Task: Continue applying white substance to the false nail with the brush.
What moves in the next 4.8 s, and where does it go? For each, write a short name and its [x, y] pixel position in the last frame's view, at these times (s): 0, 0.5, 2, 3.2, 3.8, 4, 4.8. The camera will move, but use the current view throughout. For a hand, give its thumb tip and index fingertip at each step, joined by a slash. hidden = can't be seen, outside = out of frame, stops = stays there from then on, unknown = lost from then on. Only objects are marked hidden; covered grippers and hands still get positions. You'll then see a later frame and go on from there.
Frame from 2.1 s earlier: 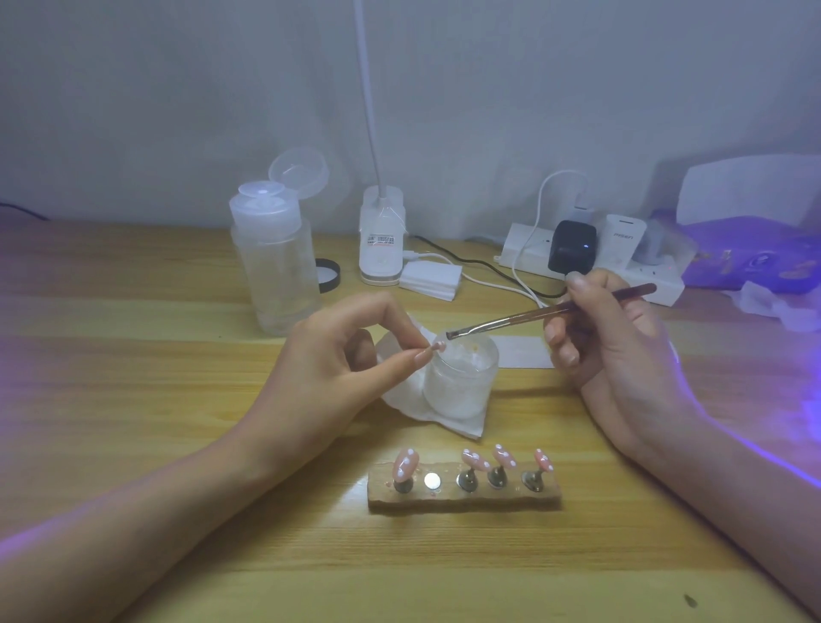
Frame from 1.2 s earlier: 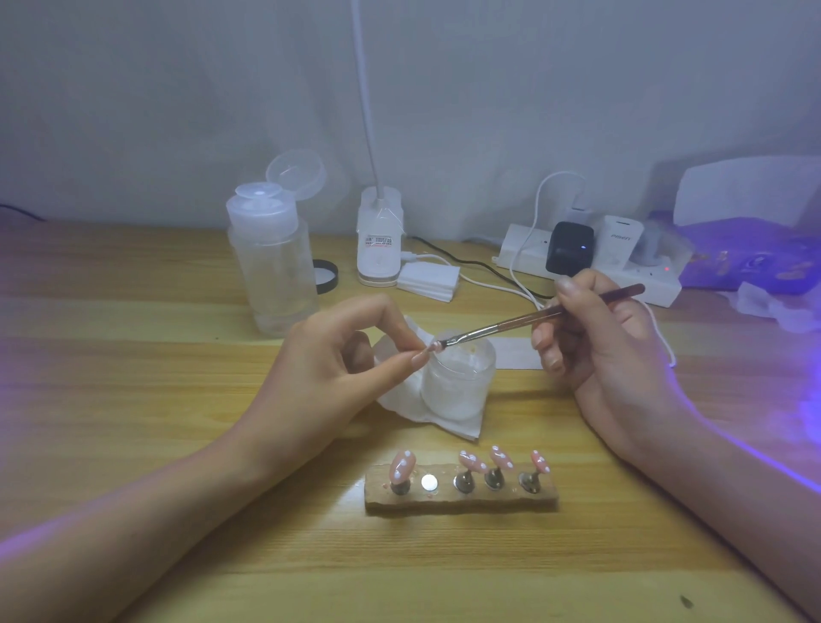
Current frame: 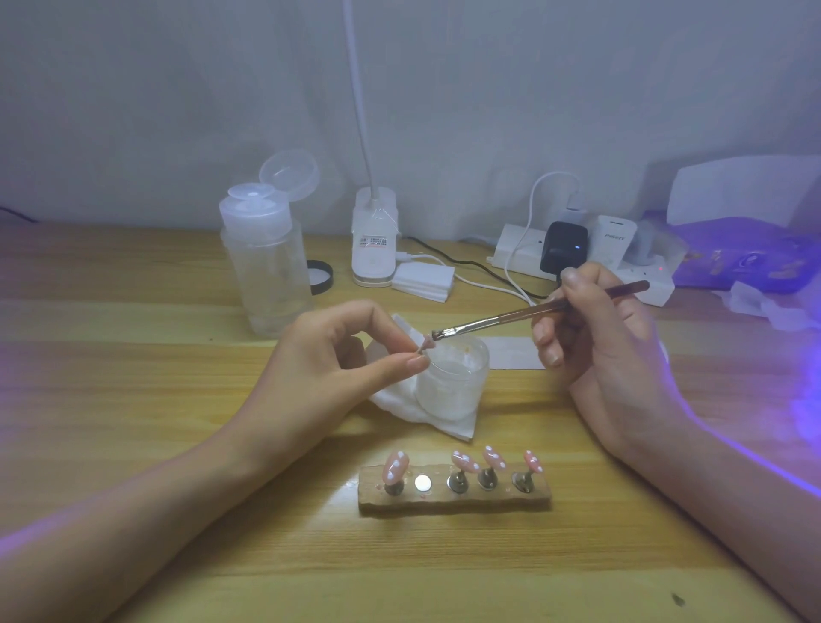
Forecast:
pink false nail on metal stand: [427, 343] [427, 346] [428, 467] stops
pink false nail on metal stand: [462, 469] [462, 469] [462, 469] [432, 366] [414, 338] [410, 337] [421, 346]
left hand: [429, 360]/[406, 365] [428, 358]/[405, 365] [428, 479]/[436, 478] [448, 374]/[443, 376] [412, 353]/[410, 353] [414, 351]/[417, 351] [419, 362]/[402, 367]
right hand: [560, 269]/[570, 304] [551, 277]/[565, 310] [548, 276]/[560, 308] [546, 276]/[565, 319] [548, 271]/[562, 309] [562, 270]/[573, 306] [564, 269]/[568, 303]

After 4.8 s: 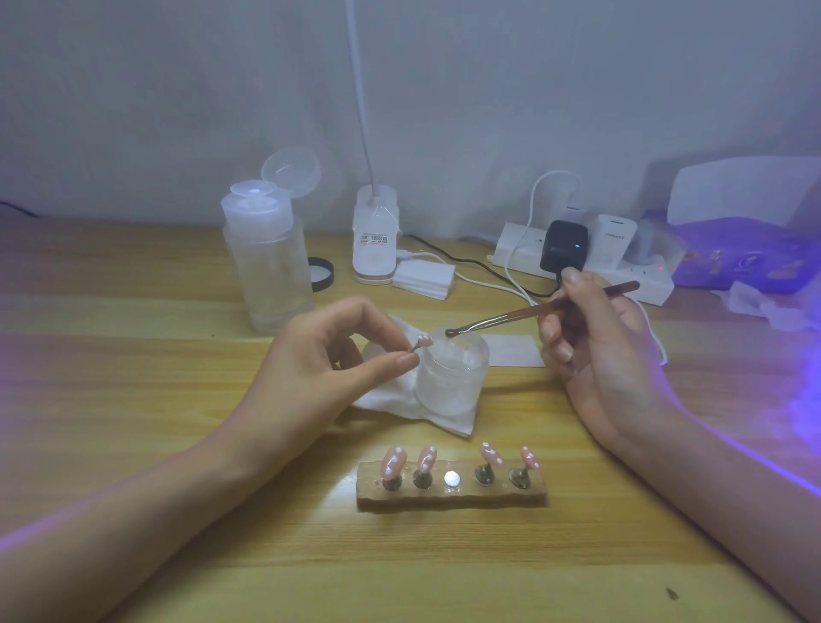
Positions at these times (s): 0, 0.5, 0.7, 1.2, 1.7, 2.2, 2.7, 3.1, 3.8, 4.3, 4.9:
left hand: [419, 359]/[401, 364] [420, 359]/[403, 367] [418, 358]/[401, 364] [422, 362]/[409, 366] [422, 361]/[409, 368] [422, 363]/[409, 369] [427, 365]/[406, 371] [435, 369]/[406, 372] [431, 367]/[406, 372] stops

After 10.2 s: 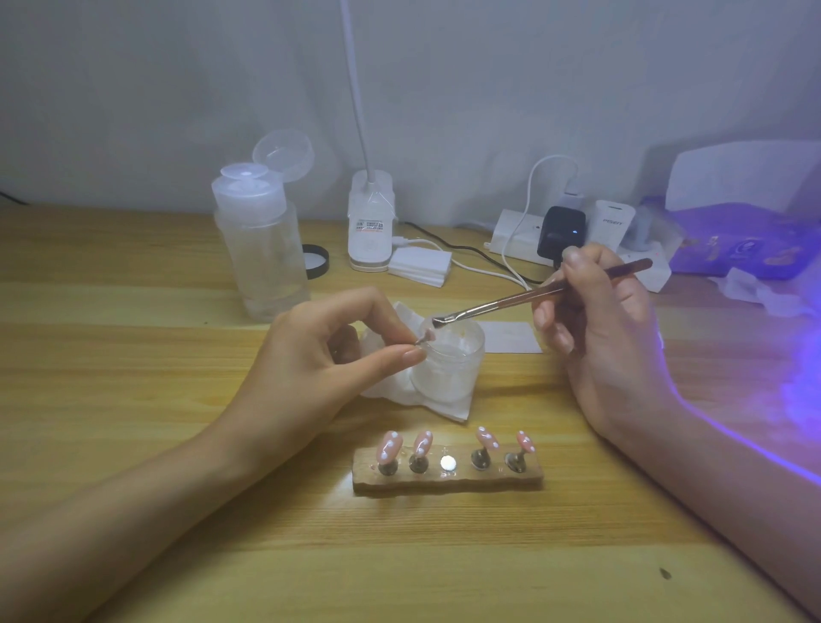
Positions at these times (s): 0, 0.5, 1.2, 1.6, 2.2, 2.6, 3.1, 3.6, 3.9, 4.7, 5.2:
brown-handled nail brush: [541, 292] [534, 303] [563, 291] [587, 306] [526, 297] [527, 298] [531, 296] [523, 298] [525, 298] [532, 299] [533, 299]
pink false nail on metal stand: [427, 335] [428, 336] [426, 337] [426, 338] [426, 339] [425, 340] [427, 339] [426, 339] [424, 339] [426, 336] [372, 267]
left hand: [424, 353]/[403, 357] [425, 351]/[403, 356] [424, 350]/[404, 358] [423, 351]/[402, 356] [421, 349]/[403, 356] [421, 349]/[403, 356] [421, 351]/[403, 357] [422, 351]/[403, 358] [420, 349]/[401, 359] [425, 357]/[403, 362] [391, 278]/[374, 279]
right hand: [564, 247]/[572, 283] [550, 256]/[561, 294] [586, 267]/[582, 269] [629, 274]/[624, 272] [559, 248]/[555, 288] [559, 246]/[556, 286] [556, 248]/[560, 288] stops

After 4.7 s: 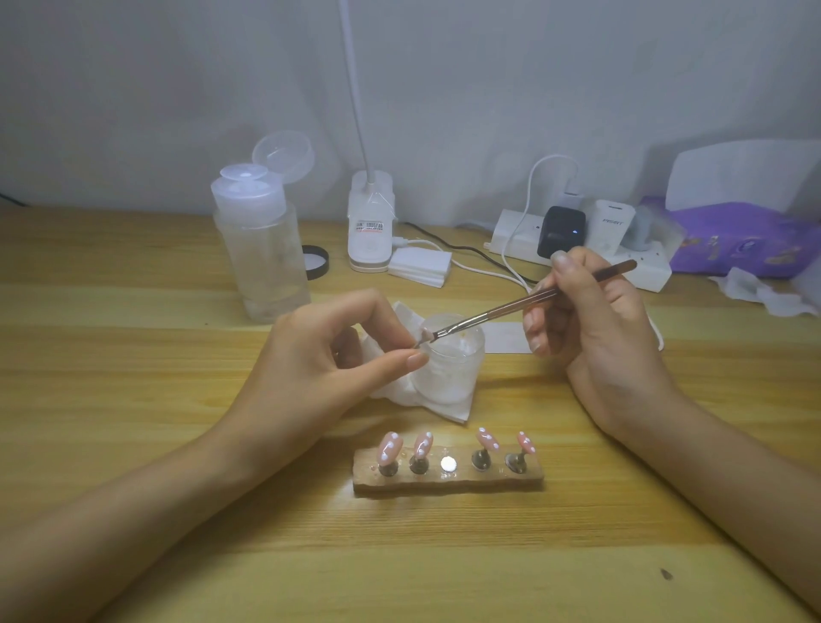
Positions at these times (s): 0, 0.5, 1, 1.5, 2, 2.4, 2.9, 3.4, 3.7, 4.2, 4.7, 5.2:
pink false nail on metal stand: [426, 338] [371, 268] [482, 467] [454, 445] stops
pink false nail on metal stand: [485, 447] [485, 447] [485, 447] [485, 447] [490, 450] [512, 456] [404, 308] [401, 323] [403, 322] [423, 333] stops
left hand: [425, 358]/[403, 364] [391, 280]/[373, 281] [486, 475]/[487, 471] [468, 464]/[468, 450] [496, 460]/[484, 452] [526, 439]/[504, 444] [421, 321]/[409, 328] [402, 332]/[410, 333] [410, 333]/[403, 325] [417, 344]/[404, 345] stops
right hand: [552, 252]/[553, 292] [554, 253]/[554, 288] [554, 253]/[559, 289] [556, 251]/[561, 287] [558, 251]/[558, 288] [560, 250]/[560, 287] [550, 253]/[552, 298] [521, 257]/[525, 305] [552, 252]/[551, 291] [561, 253]/[558, 288] [555, 255]/[556, 291] [563, 249]/[562, 286]

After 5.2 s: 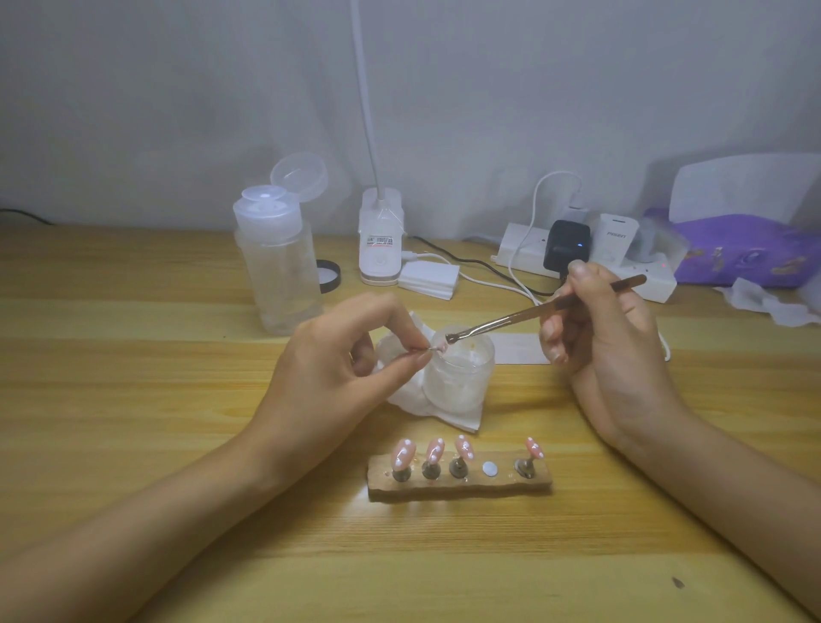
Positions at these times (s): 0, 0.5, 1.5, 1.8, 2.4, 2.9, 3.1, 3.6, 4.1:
left hand: [428, 356]/[417, 358] [428, 357]/[415, 358] [431, 366]/[416, 365] [440, 369]/[419, 364] stops

